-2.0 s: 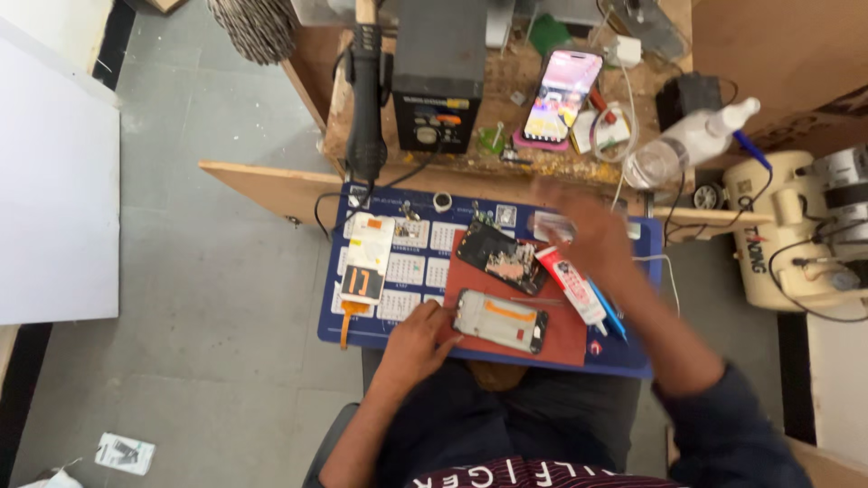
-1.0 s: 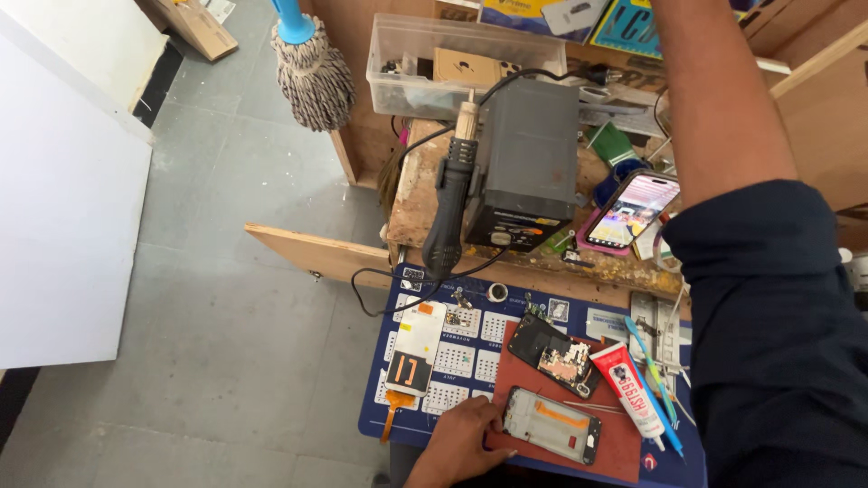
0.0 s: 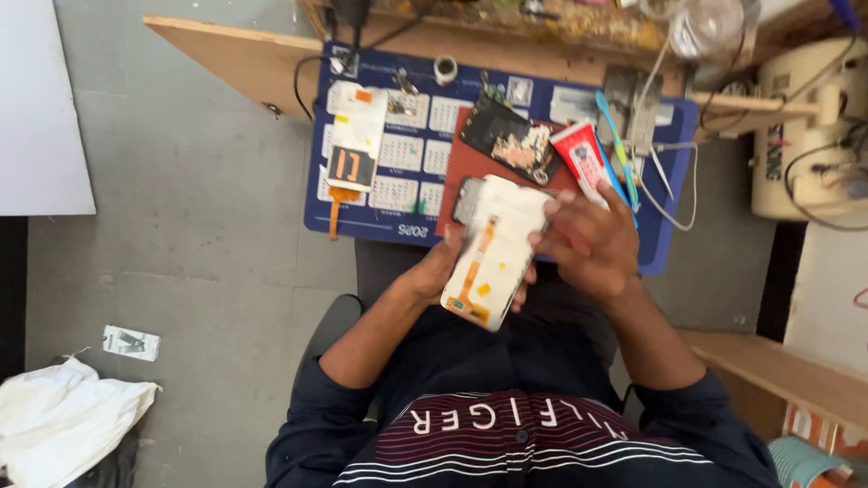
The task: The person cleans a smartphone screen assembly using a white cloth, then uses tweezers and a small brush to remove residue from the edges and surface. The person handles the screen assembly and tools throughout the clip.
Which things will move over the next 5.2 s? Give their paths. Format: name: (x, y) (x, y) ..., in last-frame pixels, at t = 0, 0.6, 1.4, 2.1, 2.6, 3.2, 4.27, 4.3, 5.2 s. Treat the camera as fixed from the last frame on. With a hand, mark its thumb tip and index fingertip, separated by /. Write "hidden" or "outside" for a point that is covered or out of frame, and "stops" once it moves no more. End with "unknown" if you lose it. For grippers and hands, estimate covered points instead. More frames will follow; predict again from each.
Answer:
phone screen assembly with layered backlight sheets: (494, 252) (465, 275) (447, 298) (465, 379) (474, 353) (479, 351) (482, 346) (482, 344) (484, 352)
left hand: (449, 224)/(527, 243) (429, 275)/(471, 247) (389, 292)/(471, 254) (383, 375)/(477, 314) (423, 315)/(498, 295) (429, 302)/(493, 291) (456, 363)/(509, 313) (457, 366)/(506, 312) (469, 403)/(505, 325)
right hand: (553, 229)/(544, 227) (495, 289)/(499, 259) (480, 325)/(499, 310) (535, 399)/(520, 377) (495, 405)/(486, 365) (492, 367)/(461, 323) (497, 370)/(502, 298) (495, 365)/(501, 296) (486, 352)/(483, 293)

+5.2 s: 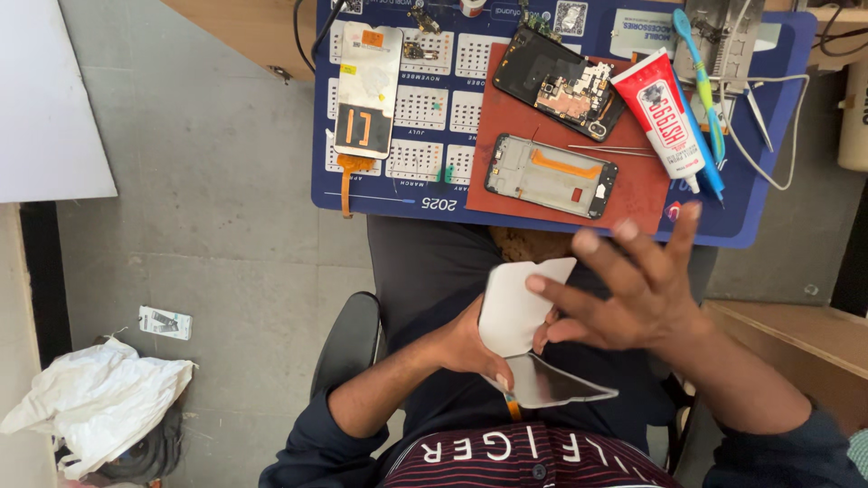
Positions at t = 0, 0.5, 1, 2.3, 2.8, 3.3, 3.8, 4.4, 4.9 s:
phone screen assembly with layered backlight sheets: (526, 332) (534, 335) (533, 336) (518, 308) (514, 308) (521, 333) (524, 332) (522, 328) (523, 324)
left hand: (511, 391)/(550, 301) (528, 393)/(551, 286) (533, 393)/(553, 281) (502, 362)/(534, 260) (487, 319)/(545, 267) (511, 374)/(540, 287) (516, 384)/(550, 300) (519, 381)/(550, 289) (521, 378)/(544, 294)
right hand: (531, 335)/(526, 266) (532, 289)/(516, 275) (530, 290)/(517, 280) (551, 304)/(553, 297) (566, 356)/(551, 326) (530, 347)/(495, 296) (546, 346)/(510, 255) (535, 291)/(546, 252) (539, 286)/(556, 271)

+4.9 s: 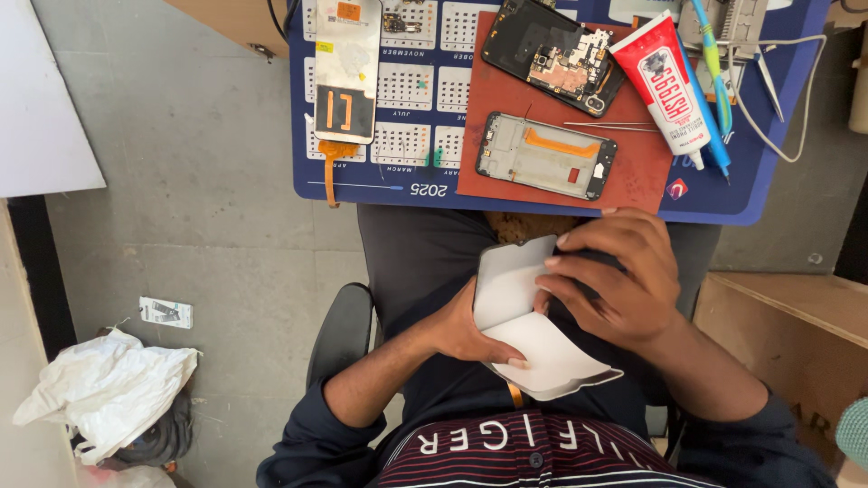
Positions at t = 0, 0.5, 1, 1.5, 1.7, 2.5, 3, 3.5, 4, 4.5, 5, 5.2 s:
phone screen assembly with layered backlight sheets: (523, 314) (522, 305) (517, 301) (517, 296) (519, 306) (523, 307) (521, 309) (525, 311) (526, 316) stops
left hand: (522, 368)/(544, 281) (506, 361)/(541, 260) (490, 339)/(533, 252) (491, 341)/(534, 259) (492, 350)/(536, 273) (498, 354)/(533, 272) (496, 355)/(527, 269) (502, 356)/(532, 270) (509, 360)/(545, 274) (509, 364)/(541, 271) (507, 362)/(536, 276) (505, 360)/(523, 273)
right hand: (538, 277)/(556, 262) (559, 308)/(569, 296) (561, 317)/(573, 303) (574, 260)/(564, 248) (536, 304)/(506, 296) (527, 300)/(505, 223) (522, 278)/(538, 239) (516, 283)/(532, 244) (512, 284)/(533, 242) (510, 302)/(524, 250) (509, 310)/(517, 260) (513, 302)/(514, 277)

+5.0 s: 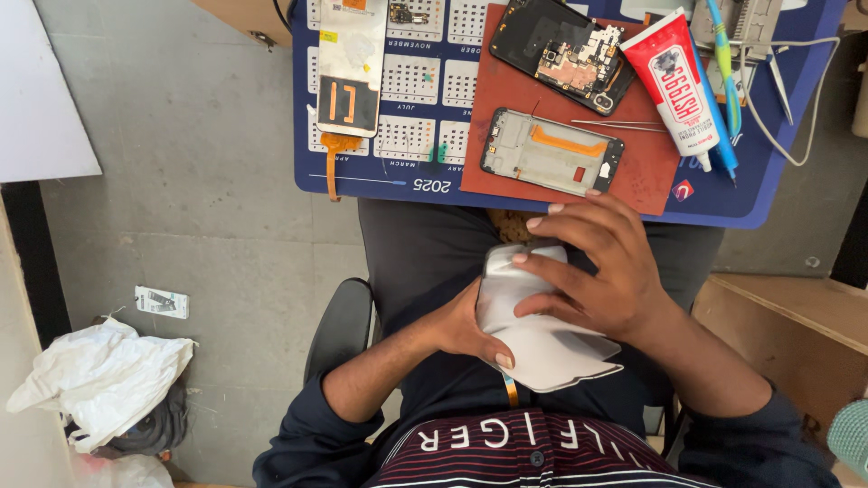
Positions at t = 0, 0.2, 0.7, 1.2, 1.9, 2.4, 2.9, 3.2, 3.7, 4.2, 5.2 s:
phone screen assembly with layered backlight sheets: (533, 321) (533, 323) (525, 323) (517, 315) (522, 309) (520, 303) (521, 310) (519, 306) (517, 309) (517, 311) (519, 343)
left hand: (510, 363)/(539, 276) (507, 360)/(527, 272) (478, 298)/(525, 264) (485, 313)/(523, 275) (492, 315)/(529, 277) (493, 323)/(529, 277) (492, 326)/(524, 282) (489, 325)/(524, 283) (500, 338)/(528, 279) (488, 352)/(538, 287) (484, 378)/(528, 298)
right hand: (515, 312)/(524, 261) (519, 304)/(521, 279) (541, 337)/(532, 307) (522, 329)/(493, 290) (528, 313)/(506, 239) (538, 305)/(534, 224) (544, 314)/(531, 251) (547, 310)/(541, 252) (526, 288)/(540, 258) (578, 319)/(564, 245) (537, 337)/(502, 279)

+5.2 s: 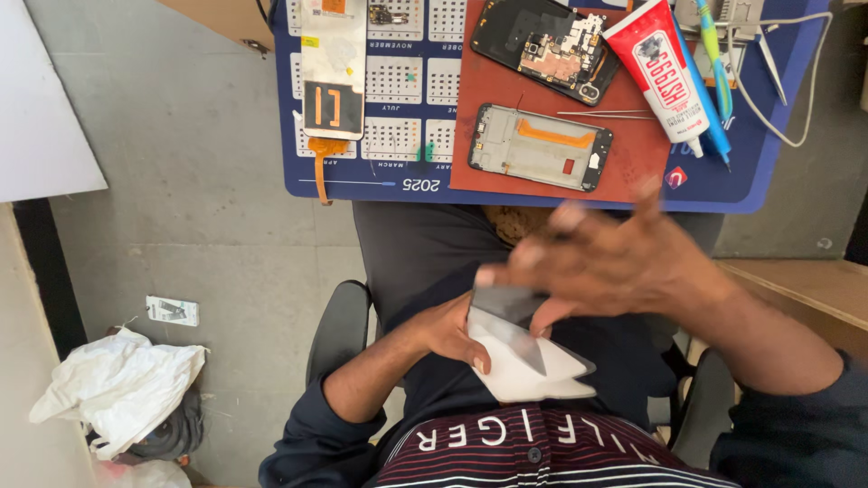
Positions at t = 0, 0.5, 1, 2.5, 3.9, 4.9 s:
phone screen assembly with layered backlight sheets: (518, 339) (521, 354) (518, 358) (523, 353) (526, 358) (526, 297)
left hand: (485, 375)/(528, 293) (485, 396)/(553, 296) (485, 401)/(549, 310) (490, 405)/(551, 302) (503, 403)/(543, 317) (532, 331)/(520, 231)
right hand: (534, 333)/(494, 276) (545, 348)/(513, 316) (557, 350)/(511, 309) (557, 270)/(560, 245) (498, 296)/(500, 235) (516, 297)/(522, 255)

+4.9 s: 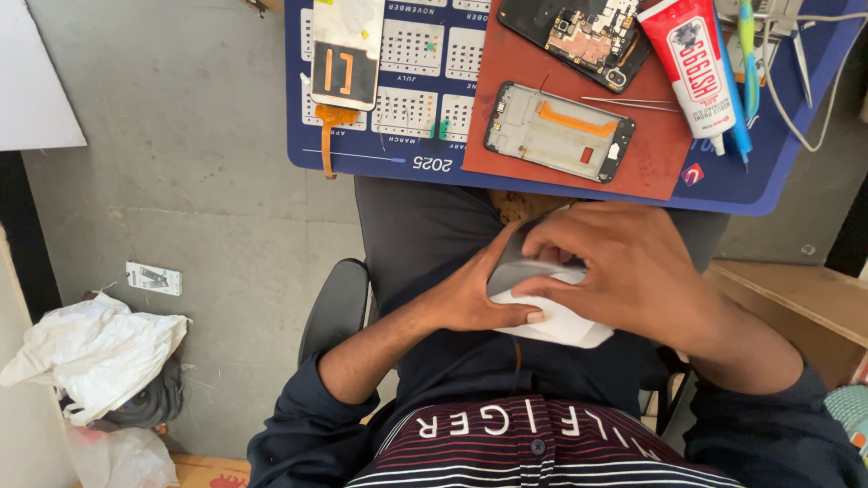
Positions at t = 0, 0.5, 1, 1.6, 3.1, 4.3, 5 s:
phone screen assembly with layered backlight sheets: (532, 287) (532, 290) (533, 287) (546, 279) (521, 258) (515, 267) (492, 222)
left hand: (533, 321)/(526, 220) (533, 319)/(518, 218) (533, 318)/(519, 218) (536, 319)/(528, 217) (472, 258)/(535, 229) (501, 281)/(554, 260) (492, 228)/(501, 220)
right hand: (524, 287)/(534, 245) (524, 268)/(519, 255) (539, 264)/(512, 252) (603, 253)/(606, 238) (571, 272)/(586, 226) (548, 231)/(554, 196) (534, 252)/(534, 211)

